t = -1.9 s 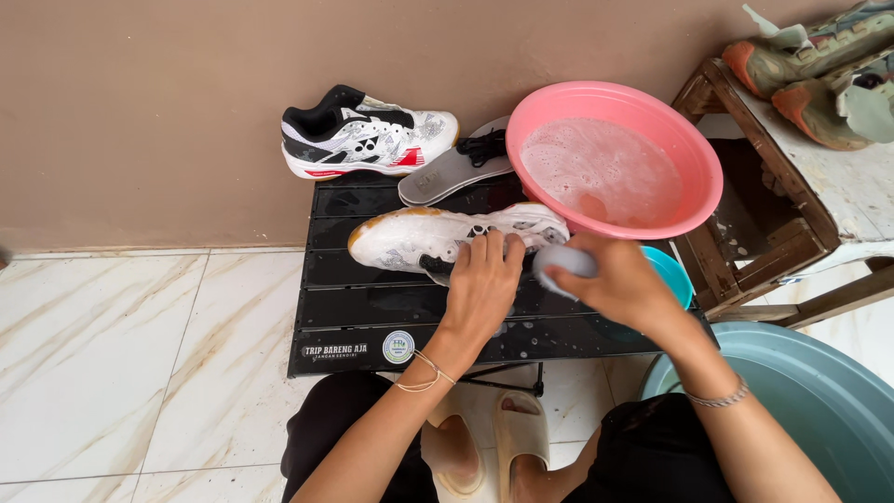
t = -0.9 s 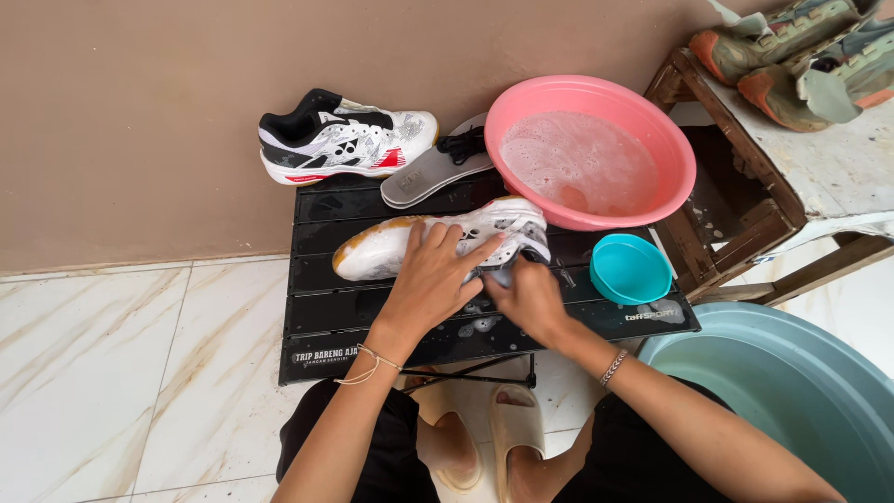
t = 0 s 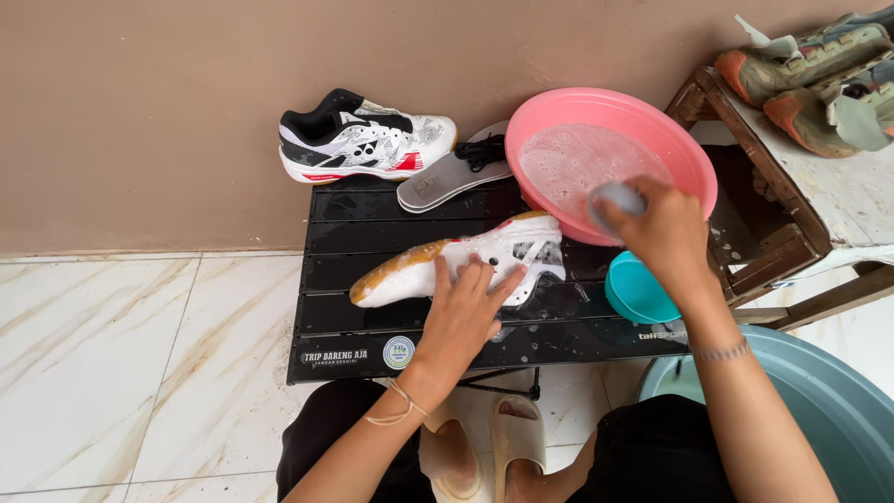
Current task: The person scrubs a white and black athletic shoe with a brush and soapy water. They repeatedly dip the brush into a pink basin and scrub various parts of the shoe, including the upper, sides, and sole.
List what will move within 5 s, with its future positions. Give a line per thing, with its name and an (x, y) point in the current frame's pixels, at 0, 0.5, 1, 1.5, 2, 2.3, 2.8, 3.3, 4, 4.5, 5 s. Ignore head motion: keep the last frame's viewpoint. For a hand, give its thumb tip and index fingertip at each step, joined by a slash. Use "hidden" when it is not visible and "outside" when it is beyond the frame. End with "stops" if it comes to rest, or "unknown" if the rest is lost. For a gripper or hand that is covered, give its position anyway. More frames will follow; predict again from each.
white and black athletic shoe without laces: (461, 265) (442, 248) (448, 245) (447, 245) (446, 246) (444, 240) (445, 238) (444, 236) (433, 244) (445, 257) (443, 258)
grey-blue scrub brush: (615, 207) (602, 208) (515, 252) (501, 272) (510, 270) (522, 238) (510, 236) (513, 242) (518, 252) (506, 276) (506, 249)
left hand: (498, 319)/(521, 270) (489, 270)/(490, 227) (500, 258)/(502, 225) (490, 259)/(499, 229) (480, 270)/(498, 236) (465, 268)/(490, 232) (471, 258)/(492, 254) (471, 260)/(495, 254) (450, 252)/(490, 221) (464, 270)/(506, 238) (462, 269)/(506, 239)
right hand: (595, 206)/(620, 194) (589, 204)/(599, 194) (510, 249)/(515, 244) (488, 265)/(490, 280) (506, 268)/(526, 253) (512, 240)/(528, 229) (499, 245)/(513, 237) (477, 245)/(493, 249) (502, 241)/(517, 232) (492, 258)/(506, 254) (505, 244)/(521, 227)

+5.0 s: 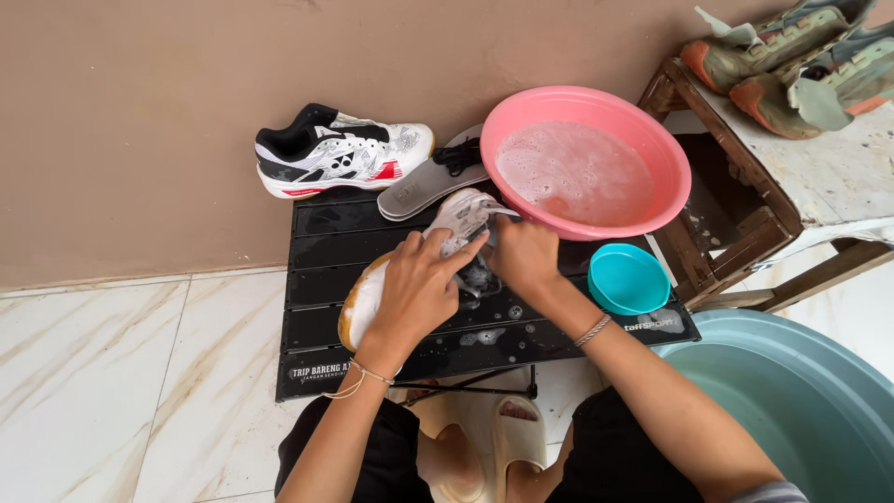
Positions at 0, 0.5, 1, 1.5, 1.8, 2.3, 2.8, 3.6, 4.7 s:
white and black athletic shoe without laces: (423, 265) (422, 265) (421, 266) (416, 263) (417, 268) (416, 272) (437, 285) (417, 294) (436, 304)
grey-blue scrub brush: (489, 251) (481, 272) (474, 293) (470, 263) (489, 246) (486, 247) (535, 285) (517, 228) hidden
left hand: (443, 275)/(484, 243) (446, 277)/(484, 253) (442, 278)/(481, 261) (435, 274)/(476, 248) (424, 268)/(468, 235) (427, 274)/(473, 239) (399, 266)/(429, 218) (409, 270)/(438, 221) (428, 268)/(465, 232)
right hand: (487, 246)/(502, 228) (474, 263)/(484, 264) (463, 274)/(476, 276) (463, 261)/(485, 265) (486, 260)/(495, 247) (480, 257)/(502, 245) (534, 272)/(532, 244) (530, 240)/(522, 221) (444, 295)/(440, 299)

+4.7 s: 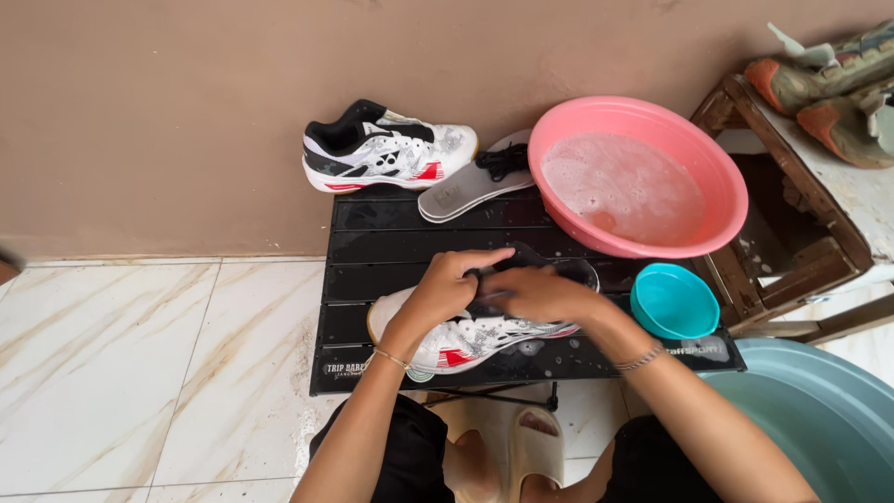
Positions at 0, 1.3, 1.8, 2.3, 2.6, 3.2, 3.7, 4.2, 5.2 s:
white and black athletic shoe without laces: (478, 313) (481, 312) (481, 310) (480, 284) (486, 287) (486, 288) (482, 288) (502, 290) (474, 317)
grey-blue scrub brush: hidden hidden (508, 298) (522, 291) (520, 289) (516, 285) (552, 237) (595, 180) (511, 280)
left hand: (472, 275)/(514, 242) (488, 348)/(471, 294) (490, 344)/(478, 295) (485, 317)/(490, 308) (481, 322)/(491, 311) (479, 323)/(494, 316) (481, 321)/(490, 310) (507, 318)/(491, 295) (484, 255)/(483, 251)
right hand: (483, 303)/(477, 307) (515, 302)/(510, 306) (508, 306)/(507, 309) (541, 292)/(530, 298) (502, 301)/(492, 297) (513, 289)/(510, 288) (506, 299)/(494, 296) (626, 167)/(614, 168) (492, 289)/(515, 283)

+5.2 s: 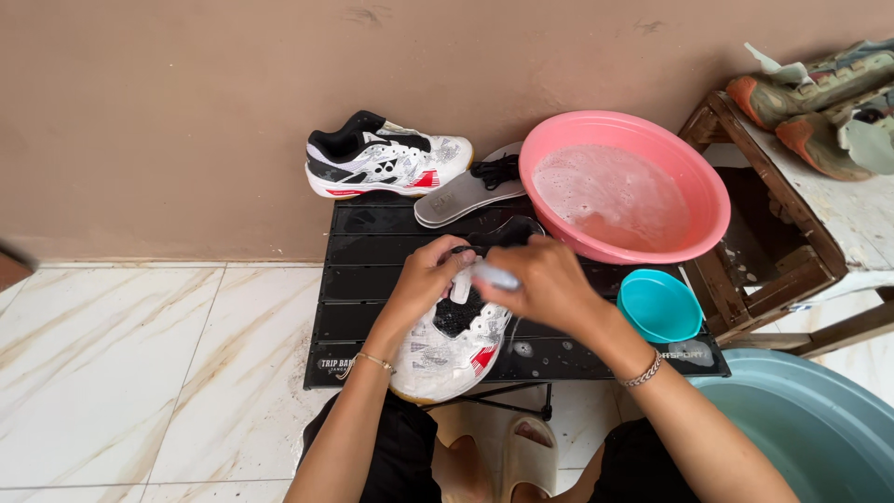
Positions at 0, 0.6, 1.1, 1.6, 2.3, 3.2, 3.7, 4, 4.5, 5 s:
white and black athletic shoe without laces: (461, 314) (466, 297) (470, 295) (475, 295) (475, 296) (476, 285) (478, 284) (482, 284) (478, 279) (470, 271)
grey-blue scrub brush: (493, 277) (481, 291) (516, 256) (520, 251) (481, 291) (464, 344) (499, 297) (503, 306) (554, 236) (591, 217)
left hand: (471, 255)/(471, 252) (475, 243)/(480, 241) (483, 243)/(477, 252) (481, 299)/(472, 315) (462, 286)/(469, 272) (455, 279)/(469, 254) (488, 257)/(480, 230) (485, 267)/(499, 245) (479, 372)/(408, 306) (468, 344)/(412, 297)
right hand: (475, 285)/(497, 280) (473, 303)/(478, 288) (505, 264)/(518, 248) (505, 251)/(523, 253) (469, 306)/(482, 294) (455, 353)/(462, 339) (489, 308)/(503, 294) (490, 319)/(503, 305) (531, 237)/(538, 224) (566, 214)/(576, 204)

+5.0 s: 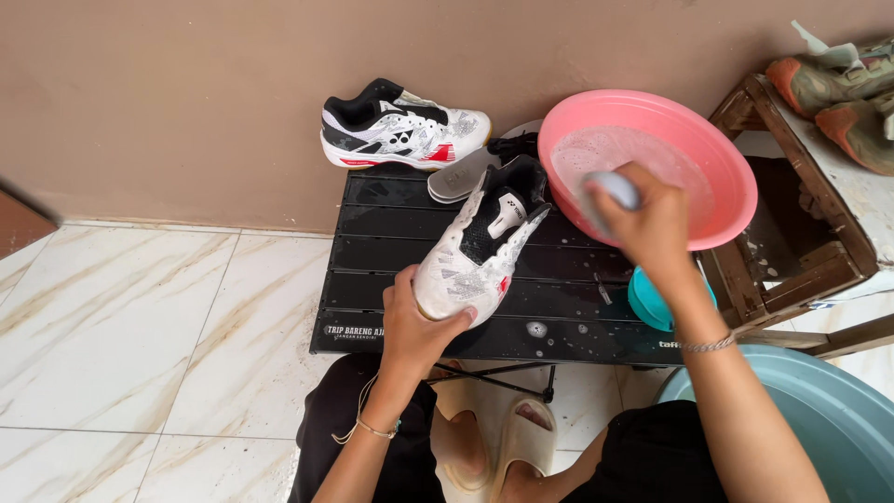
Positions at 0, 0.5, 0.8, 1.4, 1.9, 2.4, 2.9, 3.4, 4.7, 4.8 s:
white and black athletic shoe without laces: (481, 245) (489, 246) (490, 248) (488, 247) (486, 242) (488, 240) (480, 244) (471, 237) (468, 228) (470, 229)
grey-blue scrub brush: (609, 196) (490, 279) (493, 281) (496, 287) (485, 311) (509, 273) (466, 336) (503, 294) (477, 313) (510, 282)
left hand: (474, 317)/(421, 268) (494, 335)/(439, 266) (496, 333)/(438, 265) (490, 335)/(436, 261) (489, 327)/(439, 257) (455, 299)/(440, 264) (443, 285)/(430, 278) (437, 283)/(438, 289) (439, 282)/(453, 296) (444, 281)/(460, 295)
right hand: (583, 191)/(595, 182) (470, 287)/(485, 281) (476, 289)/(490, 283) (477, 300)/(496, 294) (462, 322)/(481, 321) (494, 281)/(508, 276) (446, 341)/(461, 341) (482, 296)/(507, 297) (462, 322)/(481, 320) (492, 285)/(512, 287)

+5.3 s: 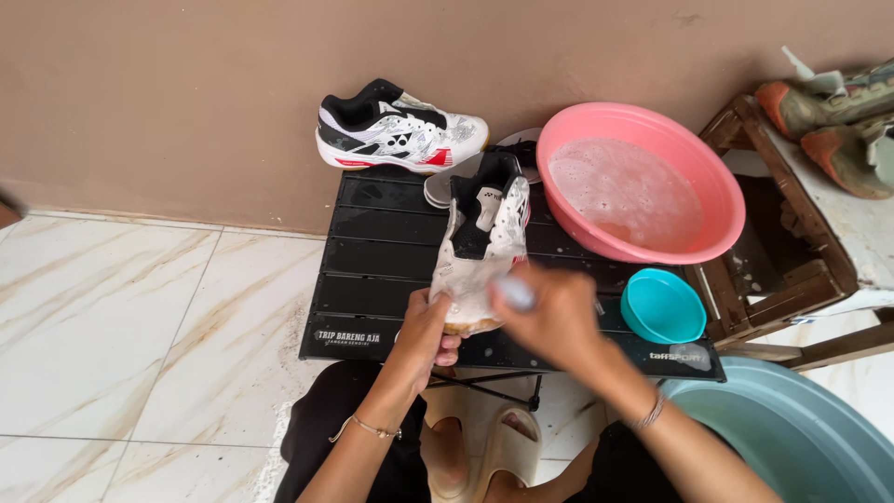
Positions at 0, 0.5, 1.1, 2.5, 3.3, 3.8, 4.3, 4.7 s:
white and black athletic shoe without laces: (481, 246) (490, 258) (492, 248) (486, 247) (488, 253) (492, 250) (493, 263) (484, 259)
grey-blue scrub brush: (513, 292) (502, 282) (478, 317) (472, 333) (571, 242) (624, 205) (514, 287) (510, 293)
left hand: (446, 295)/(447, 296) (455, 303)/(440, 288) (489, 339)/(435, 274) (433, 303)/(428, 271) (475, 312)/(433, 272) (471, 303)/(451, 286) (464, 313)/(459, 295) (455, 301)/(442, 288)
right hand: (490, 295)/(509, 293) (484, 297)/(502, 289) (456, 334)/(471, 331) (457, 337)/(473, 340) (551, 247)/(566, 237) (602, 209)/(614, 196) (492, 287)/(500, 284) (485, 298)/(499, 291)

